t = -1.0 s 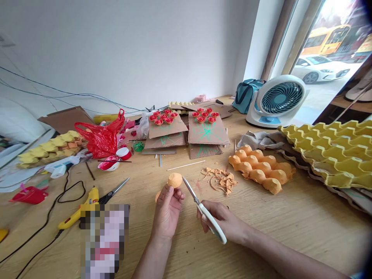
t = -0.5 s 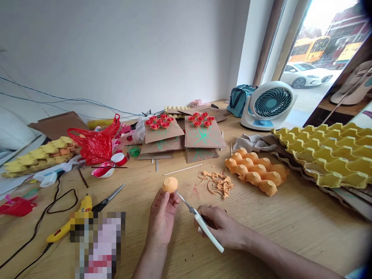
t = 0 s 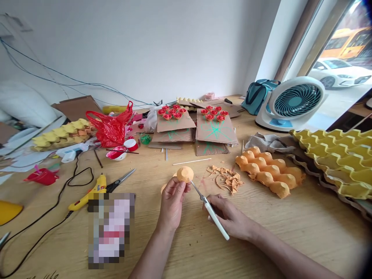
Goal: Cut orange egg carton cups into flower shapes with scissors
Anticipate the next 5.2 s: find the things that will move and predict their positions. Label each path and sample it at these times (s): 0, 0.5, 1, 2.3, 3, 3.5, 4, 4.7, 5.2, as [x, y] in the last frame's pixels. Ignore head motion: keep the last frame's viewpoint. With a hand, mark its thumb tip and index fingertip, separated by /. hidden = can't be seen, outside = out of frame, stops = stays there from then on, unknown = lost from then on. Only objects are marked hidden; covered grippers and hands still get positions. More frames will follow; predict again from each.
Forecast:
orange egg carton cup: [185, 174] [187, 175] [191, 178] [191, 178] [192, 179] [193, 179] [193, 179] [190, 178] [188, 180]
left hand: [185, 182]/[186, 182] [186, 183]/[188, 184] [189, 184]/[190, 188] [190, 187]/[193, 190] [191, 188]/[194, 191] [192, 188]/[195, 192] [192, 187]/[194, 192] [190, 186]/[191, 192] [197, 187]/[194, 191]
right hand: [206, 217]/[211, 217] [207, 215]/[211, 219] [206, 217]/[211, 221] [207, 217]/[211, 218] [206, 216]/[212, 218] [206, 216]/[211, 220] [206, 218]/[211, 220] [206, 214]/[215, 223] [204, 215]/[216, 224]

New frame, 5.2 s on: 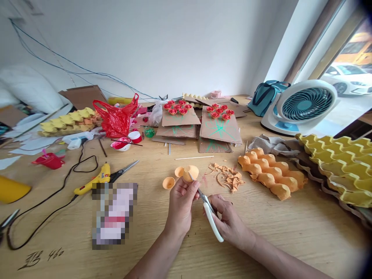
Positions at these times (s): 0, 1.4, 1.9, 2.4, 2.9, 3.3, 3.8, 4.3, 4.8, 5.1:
white-handled scissors: [208, 208] [207, 202] [220, 183] [227, 181] [233, 178] [230, 177] [213, 198] [208, 203] stops
orange egg carton cup: [191, 174] [174, 169] [201, 186] [210, 192] [214, 188] [207, 181] [187, 168] [189, 169] [191, 170] [193, 171]
left hand: [200, 181]/[196, 185] [173, 169]/[174, 171] [197, 180]/[197, 190] [206, 185]/[210, 194] [209, 189]/[211, 193] [206, 187]/[204, 186] [186, 175]/[184, 175] [187, 178]/[185, 177] [191, 179]/[189, 180] [192, 179]/[190, 180]
right hand: [204, 208]/[215, 218] [205, 205]/[214, 212] [212, 196]/[209, 188] [219, 192]/[216, 184] [220, 189]/[219, 180] [217, 190]/[219, 184] [206, 207]/[210, 208] [203, 211]/[209, 212] stops

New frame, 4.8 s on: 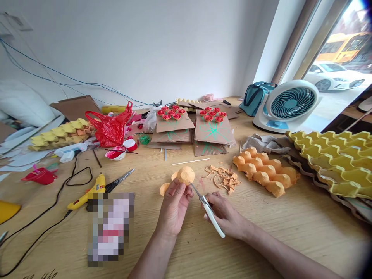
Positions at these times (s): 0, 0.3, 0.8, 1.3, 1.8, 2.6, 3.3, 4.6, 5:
white-handled scissors: [206, 207] [206, 206] [206, 206] [207, 206] [208, 208] [208, 208] [208, 210] [208, 216] [206, 210]
left hand: [186, 184]/[185, 185] [188, 184]/[186, 185] [188, 185]/[186, 185] [188, 186]/[187, 186] [189, 186]/[187, 186] [189, 187]/[188, 186] [188, 187]/[187, 188] [196, 187]/[192, 192] [186, 183]/[189, 181]
right hand: [200, 215]/[208, 215] [201, 213]/[209, 215] [203, 213]/[210, 215] [204, 214]/[210, 216] [203, 213]/[211, 216] [203, 214]/[211, 216] [204, 214]/[212, 218] [203, 216]/[216, 222] [202, 213]/[215, 219]

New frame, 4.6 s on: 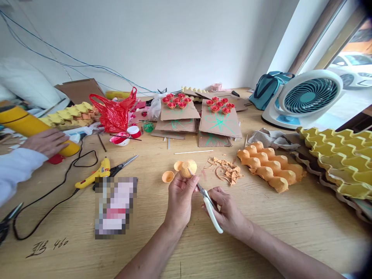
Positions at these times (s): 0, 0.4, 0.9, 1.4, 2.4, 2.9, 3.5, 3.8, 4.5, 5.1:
white-handled scissors: [208, 204] [207, 199] [202, 204] [221, 174] [225, 173] [227, 172] [229, 173] [228, 172] [207, 196] [206, 194]
orange egg carton cup: [189, 168] [189, 165] [177, 161] [204, 186] [208, 181] [208, 183] [208, 179] [207, 177] [184, 161] [188, 164]
left hand: [198, 175]/[194, 180] [188, 171]/[192, 170] [176, 165]/[174, 167] [202, 177]/[201, 186] [209, 183]/[208, 180] [205, 186]/[207, 183] [206, 183]/[208, 181] [205, 183]/[203, 183] [183, 168]/[183, 170] [190, 172]/[187, 177]
right hand: [203, 204]/[215, 211] [202, 201]/[214, 208] [199, 211]/[208, 215] [212, 187]/[211, 180] [213, 184]/[215, 178] [217, 181]/[216, 178] [215, 183]/[217, 176] [214, 183]/[216, 177] [201, 203]/[207, 205] [199, 202]/[207, 205]

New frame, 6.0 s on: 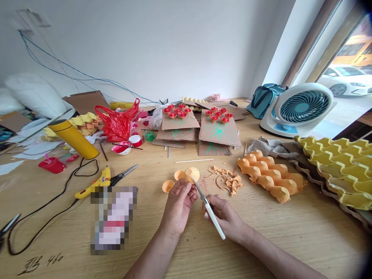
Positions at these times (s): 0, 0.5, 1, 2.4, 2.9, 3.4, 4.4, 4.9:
white-handled scissors: [208, 206] [208, 207] [209, 209] [207, 209] [214, 194] [209, 182] [208, 186] [206, 186]
orange egg carton cup: [192, 175] [193, 176] [193, 176] [186, 175] [164, 164] [168, 168] [167, 172] [167, 172]
orange egg carton cup: [179, 175] [179, 175] [179, 175] [179, 175] [179, 175] [179, 175] [185, 172] [192, 170]
left hand: [192, 183]/[190, 186] [193, 184]/[191, 186] [193, 184]/[192, 185] [190, 182]/[188, 182] [163, 169]/[163, 171] [166, 171]/[168, 173] [187, 177]/[189, 179] [190, 174]/[188, 173]
right hand: [201, 213]/[208, 217] [201, 212]/[209, 217] [203, 213]/[211, 221] [201, 217]/[213, 223] [209, 201]/[216, 207] [213, 194]/[217, 195] [212, 198]/[215, 198] [209, 202]/[213, 200]

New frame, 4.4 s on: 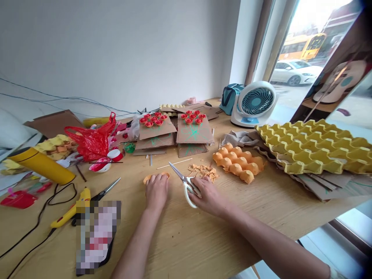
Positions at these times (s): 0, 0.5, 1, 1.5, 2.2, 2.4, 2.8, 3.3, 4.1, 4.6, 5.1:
white-handled scissors: [185, 184] [182, 184] [186, 190] [185, 198] [184, 199] stops
orange egg carton cup: [165, 176] [170, 173] [165, 173] [158, 172] [165, 174] [165, 175] [166, 175] [166, 174] [162, 176] [159, 174] [150, 174]
left hand: [168, 180]/[170, 182] [168, 177]/[166, 177] [161, 179]/[161, 176] [156, 177]/[156, 177] [163, 177]/[163, 181] [163, 178]/[164, 181] [163, 179]/[165, 182] [162, 179]/[164, 182] [173, 181]/[169, 183] [161, 179]/[161, 182] [149, 177]/[149, 178]
right hand: [190, 193]/[192, 193] [187, 198]/[190, 195] [183, 199]/[186, 201] [182, 207]/[186, 210] [184, 209]/[186, 211] [184, 211]/[185, 212] [184, 210]/[185, 211] [180, 205]/[187, 212] [179, 205]/[191, 212] [180, 207]/[187, 213] [180, 206]/[185, 214]

